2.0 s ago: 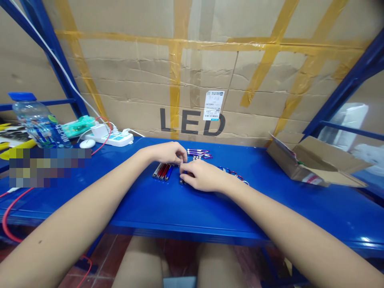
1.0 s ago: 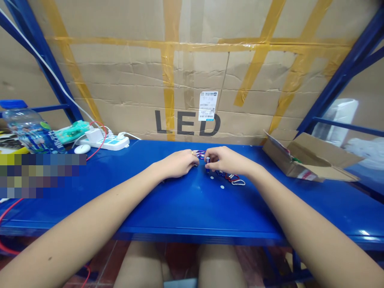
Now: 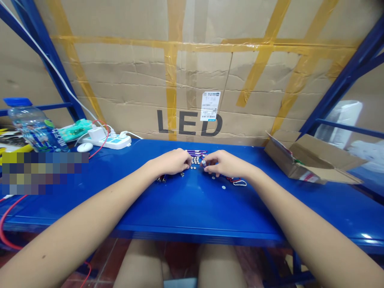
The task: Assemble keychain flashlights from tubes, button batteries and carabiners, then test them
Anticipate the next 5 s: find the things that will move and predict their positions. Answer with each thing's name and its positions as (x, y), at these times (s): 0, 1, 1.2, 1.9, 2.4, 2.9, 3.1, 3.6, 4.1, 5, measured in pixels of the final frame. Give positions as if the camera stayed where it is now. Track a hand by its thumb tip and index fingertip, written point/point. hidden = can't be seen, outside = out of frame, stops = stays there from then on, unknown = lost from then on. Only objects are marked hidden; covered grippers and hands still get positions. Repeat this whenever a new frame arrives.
left hand: (185, 166)/(188, 169) (204, 164)/(205, 167) (204, 165)/(206, 168) (203, 164)/(205, 166) (190, 166)/(193, 169) (197, 160)/(199, 161) (203, 163)/(206, 165) (195, 160)/(198, 163) (192, 168)/(193, 171) (203, 163)/(205, 166)

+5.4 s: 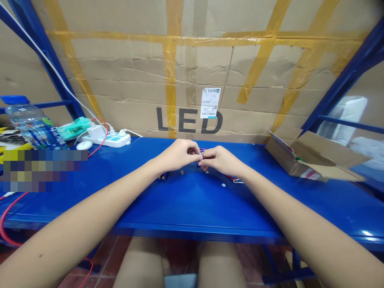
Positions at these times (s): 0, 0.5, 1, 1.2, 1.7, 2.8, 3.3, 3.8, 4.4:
blue flashlight tube: (200, 162) (185, 143) (199, 148) (200, 149) (197, 152) (200, 153) (202, 153) (201, 151) (190, 159)
small flashlight end cap: (182, 172) (193, 159) (204, 146) (202, 148) (201, 152) hidden hidden (205, 151) (199, 153)
left hand: (201, 158)/(200, 158) (185, 137)/(187, 137) (197, 148)/(200, 149) (201, 152)/(202, 154) (201, 153)/(197, 155) (201, 155)/(197, 157) (198, 157)/(198, 161) (204, 151)/(201, 154) (202, 157)/(199, 164)
right hand: (199, 164)/(199, 167) (181, 170)/(180, 172) (206, 146)/(203, 147) (204, 147)/(203, 149) (203, 152)/(202, 156) (206, 155)/(207, 163) (202, 158)/(210, 164) (208, 149)/(205, 156) (206, 153)/(202, 160)

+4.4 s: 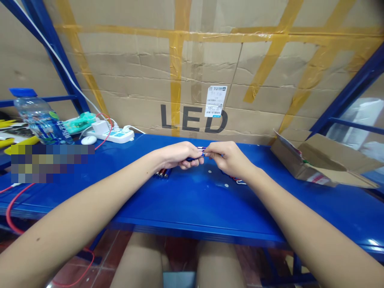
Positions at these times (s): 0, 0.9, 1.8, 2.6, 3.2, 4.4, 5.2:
blue flashlight tube: (193, 158) (200, 146) stops
small metal carabiner: (224, 169) (224, 169) (209, 163) (208, 153) (209, 150) (213, 149) hidden
left hand: (206, 156)/(202, 163) (200, 145)/(200, 149) (199, 150)/(203, 150) (203, 153)/(202, 155) (204, 152)/(202, 155) (202, 147)/(202, 145) (204, 148)/(209, 140)
right hand: (210, 152)/(205, 159) (216, 145)/(212, 149) (213, 162)/(213, 164) (205, 152)/(208, 157) (207, 151)/(212, 153) (214, 147)/(215, 149) (207, 154)/(210, 158)

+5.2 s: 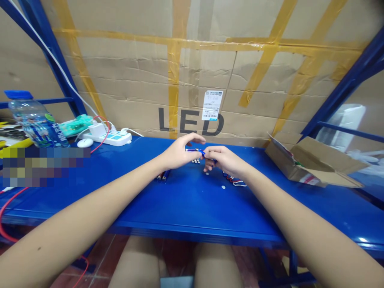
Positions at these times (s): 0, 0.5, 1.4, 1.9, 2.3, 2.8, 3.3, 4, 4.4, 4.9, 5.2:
blue flashlight tube: (195, 150) (200, 155) (201, 156) (199, 157) (200, 156) (201, 156) (201, 155) (202, 154) (202, 154) (203, 153) (202, 150)
left hand: (201, 151)/(206, 143) (184, 122)/(202, 135) (187, 123)/(203, 140) (186, 122)/(202, 139) (185, 122)/(202, 139) (185, 123)/(201, 139) (185, 122)/(201, 139) (186, 123)/(201, 139) (188, 123)/(201, 141) (199, 140)/(193, 142) (201, 151)/(201, 150)
right hand: (205, 156)/(207, 160) (206, 158)/(205, 164) (207, 158)/(210, 165) (205, 159)/(208, 166) (206, 158)/(207, 165) (205, 158)/(208, 164) (208, 154)/(210, 161) (209, 155)/(208, 160) (209, 154)/(209, 161) (209, 154)/(209, 160) (204, 152)/(200, 155)

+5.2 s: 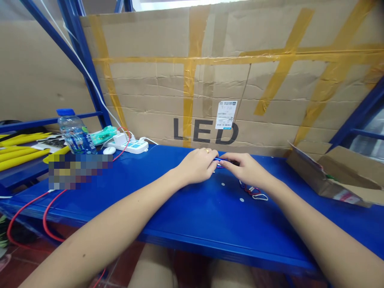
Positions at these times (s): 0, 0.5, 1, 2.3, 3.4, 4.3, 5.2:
blue flashlight tube: (218, 160) (213, 150) (208, 152) (209, 157) stops
blue flashlight tube: hidden (183, 181) (183, 181) hidden (182, 181) (220, 167) (221, 163)
left hand: (219, 161)/(218, 160) (207, 150)/(210, 150) (202, 153)/(205, 152) (193, 148)/(194, 149) (185, 171)/(188, 173) (197, 175)/(199, 178) (210, 174)/(214, 179)
right hand: (221, 162)/(217, 165) (223, 152)/(219, 151) (216, 152)/(212, 154) (168, 162)/(169, 156) (191, 180)/(180, 180) (223, 172)/(219, 162) (227, 169)/(225, 167)

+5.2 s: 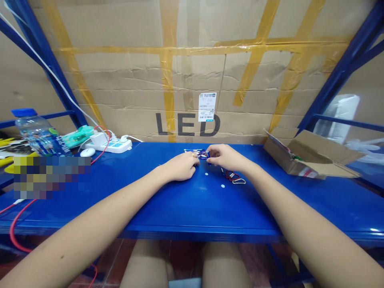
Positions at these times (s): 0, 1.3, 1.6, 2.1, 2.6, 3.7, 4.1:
blue flashlight tube: (205, 155) (204, 162) stops
left hand: (193, 167)/(198, 171) (202, 164)/(204, 166) (197, 161)/(201, 162) (192, 167)/(194, 171) (202, 163)/(205, 166) (199, 158)/(202, 159) (200, 161)/(202, 161)
right hand: (208, 160)/(207, 158) (205, 167)/(200, 167) stops

